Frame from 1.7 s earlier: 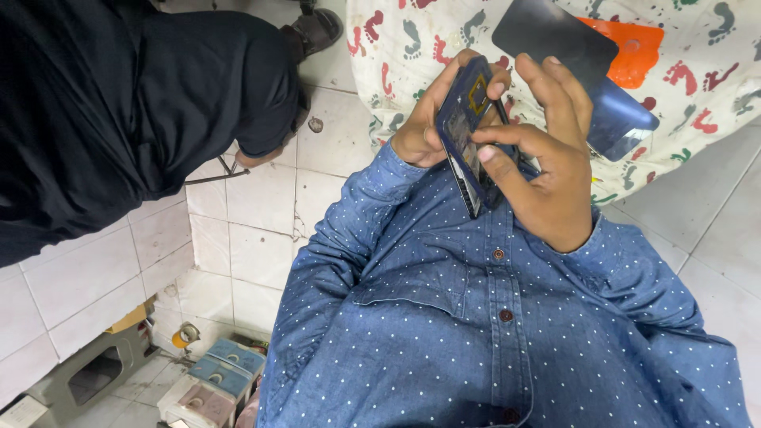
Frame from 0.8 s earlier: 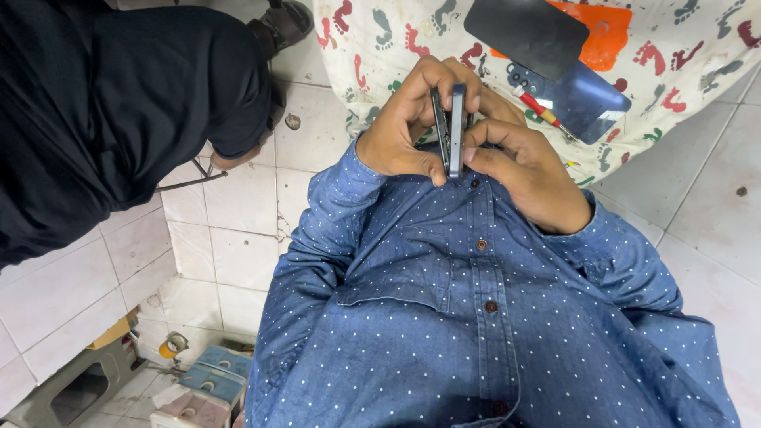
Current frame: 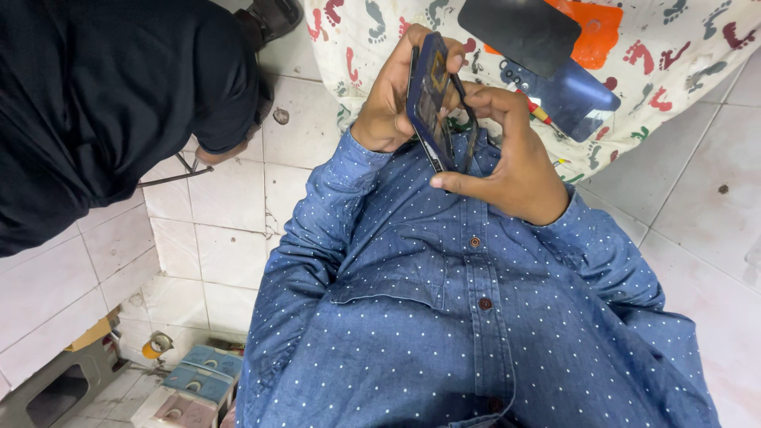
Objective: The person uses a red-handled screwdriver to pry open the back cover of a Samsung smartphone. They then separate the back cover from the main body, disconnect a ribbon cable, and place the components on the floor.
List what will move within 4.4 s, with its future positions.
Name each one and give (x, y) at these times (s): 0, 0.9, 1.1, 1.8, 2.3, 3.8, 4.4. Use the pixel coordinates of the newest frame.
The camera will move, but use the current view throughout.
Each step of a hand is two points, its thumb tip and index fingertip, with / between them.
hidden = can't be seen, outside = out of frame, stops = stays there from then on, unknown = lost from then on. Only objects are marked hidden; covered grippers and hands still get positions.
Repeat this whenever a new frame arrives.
Samsung smartphone body: (426, 105) (436, 72) (438, 68) (465, 75) (458, 83) (506, 143) (519, 149)
dark blue phone rear frame: (447, 107) (572, 54) (578, 65) stops
left hand: (405, 129)/(437, 44) (414, 25)/(415, 9) (413, 28)/(418, 15) (393, 77)/(436, 30) (391, 73)/(465, 29) (480, 133)/(492, 90) (498, 161)/(505, 97)
right hand: (436, 183)/(476, 98) (526, 93)/(571, 39) (473, 111)/(476, 77) (493, 148)/(488, 112) (488, 153)/(479, 120) (554, 135)/(548, 124) (547, 117)/(561, 104)

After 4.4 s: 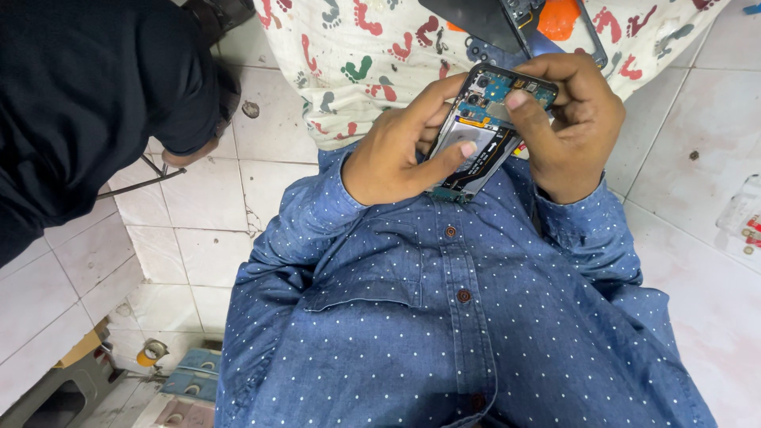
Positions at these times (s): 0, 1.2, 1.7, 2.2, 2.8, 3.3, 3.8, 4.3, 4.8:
Samsung smartphone body: (487, 131) (488, 117) (493, 125) (496, 132) (501, 138) (496, 141) (487, 145) (485, 135) (466, 117)
blue phone motherboard: (505, 97) (490, 134) (492, 149) (490, 164) (489, 178) (504, 170) (507, 126) (496, 148) (488, 192)
orange and black ribbon cable: (485, 162) (472, 164) hidden hidden (462, 205) (476, 193) (483, 179) (469, 180) (476, 160)
left hand: (466, 145)/(467, 75) (456, 148)/(450, 74) (455, 159)/(452, 86) (448, 163)/(449, 93) (450, 182)/(445, 99) (456, 182)/(452, 99) (458, 175)/(449, 93) (454, 162)/(444, 86) (442, 143)/(420, 63)
right hand: (514, 94)/(527, 79) (490, 147)/(531, 156) (508, 165)/(549, 178) (495, 181)/(542, 197) (525, 200)/(561, 211) (537, 185)/(591, 190) (532, 140)/(606, 127) (534, 160)/(615, 157) (520, 198)/(596, 204)

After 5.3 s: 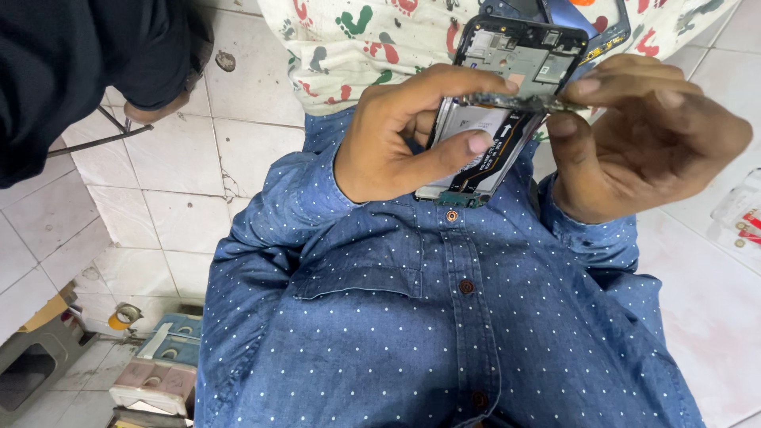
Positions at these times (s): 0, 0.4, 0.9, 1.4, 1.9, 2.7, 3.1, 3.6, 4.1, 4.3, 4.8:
Samsung smartphone body: (496, 112) (485, 103) (488, 88) (493, 88) (497, 92) (470, 85) (472, 87) (500, 132) (499, 150) stops
blue phone motherboard: (523, 103) (506, 67) (500, 50) (503, 60) (508, 68) (479, 43) (481, 47) (513, 92) (510, 118) (509, 120) (507, 114)
orange and black ribbon cable: (493, 152) (485, 145) (486, 123) (489, 123) (492, 124) (480, 156) (481, 155) (492, 198) (489, 213) (489, 210) (489, 204)
left hand: (471, 132)/(487, 77) (466, 93)/(476, 40) (462, 94)/(438, 1) (459, 106)/(439, 19) (468, 109)/(449, 35) (434, 89)/(395, 2) (436, 87)/(394, 2) (448, 130)/(412, 31) (447, 149)/(407, 49) (444, 155)/(402, 55) (445, 148)/(400, 50)
right hand: (559, 118)/(671, 101) (521, 112)/(603, 118) (514, 102)/(593, 82) (517, 98)/(591, 98) (518, 107)/(594, 105) (467, 164)/(537, 176) (467, 168)/(553, 181) (506, 231)/(559, 238) (523, 261)/(558, 269) (536, 263)/(557, 264) (524, 241)/(560, 251)

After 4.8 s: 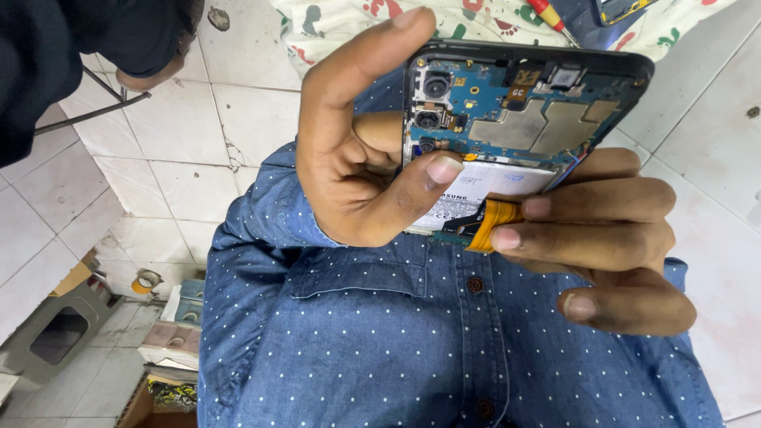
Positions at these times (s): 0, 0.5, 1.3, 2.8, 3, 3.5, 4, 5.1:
Samsung smartphone body: (505, 152) (508, 144) (512, 147) (503, 142) (504, 142) (504, 145) (509, 138) (450, 43)
orange and black ribbon cable: (492, 224) (494, 223) (500, 232) (501, 227) (501, 227) (490, 229) (486, 228) (470, 37)
left hand: (440, 152)/(382, 25) (438, 147)/(388, 21) (445, 148)/(395, 18) (441, 144)/(394, 15) (444, 145)/(395, 14) (444, 153)/(403, 25) (445, 140)/(404, 17) (397, 24)/outside
right hand: (533, 272)/(577, 289) (526, 277)/(578, 289) (527, 276)/(594, 289) (506, 225)/(655, 265) (495, 225)/(667, 265) (484, 227)/(617, 264) (516, 256)/(607, 300) (483, 118)/(589, 69)

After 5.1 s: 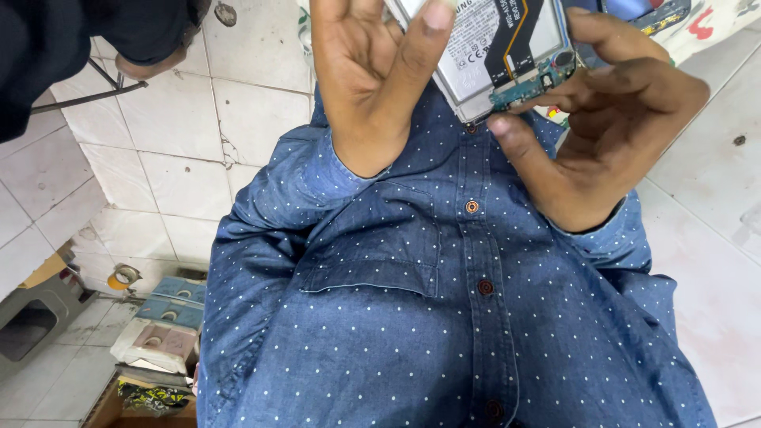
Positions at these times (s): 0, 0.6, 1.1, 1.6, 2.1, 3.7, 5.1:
Samsung smartphone body: (490, 43) (456, 14) (419, 19) (434, 37) (437, 46) (460, 33) outside
blue phone motherboard: hidden outside (309, 28) (335, 41) (351, 55) (392, 20) hidden
orange and black ribbon cable: (511, 38) (480, 16) (461, 13) (462, 51) (459, 64) (502, 51) (520, 63)
left hand: (442, 20)/outside (462, 29)/(435, 2) (456, 44)/(447, 18) (470, 57)/(463, 25) (482, 62)/(476, 31) (496, 71)/(482, 37) outside
right hand: (510, 120)/(623, 75) (505, 89)/(534, 60) (495, 91)/(521, 49) (509, 75)/(557, 60) (526, 58)/(559, 47) (520, 79)/(574, 19) (561, 104)/(634, 67)

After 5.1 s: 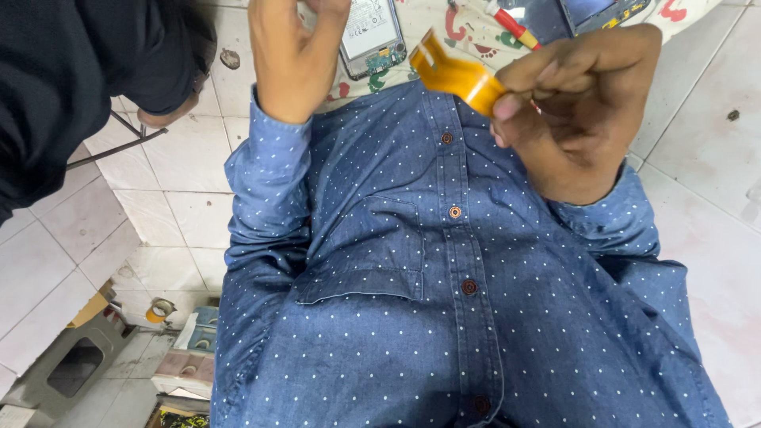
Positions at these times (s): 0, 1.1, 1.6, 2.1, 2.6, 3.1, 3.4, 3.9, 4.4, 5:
orange and black ribbon cable: (457, 74) (490, 185) (401, 137) (389, 128) (416, 61) (428, 102) (438, 133) (459, 203) hidden hidden
black magnifying glass: hidden hidden hidden hidden outside (515, 144) (514, 165) (505, 165) (510, 174) (505, 168)
left hand: (368, 9)/outside (467, 218)/(467, 156) (386, 102)/(409, 75) (380, 86)/(402, 59) (408, 20)/outside (437, 192)/(447, 85) (443, 254)/(443, 209) (436, 227)/(447, 187) (436, 237)/(442, 190) (438, 205)/(445, 132)
right hand: (501, 106)/(556, 67) (499, 201)/(536, 139) unknown

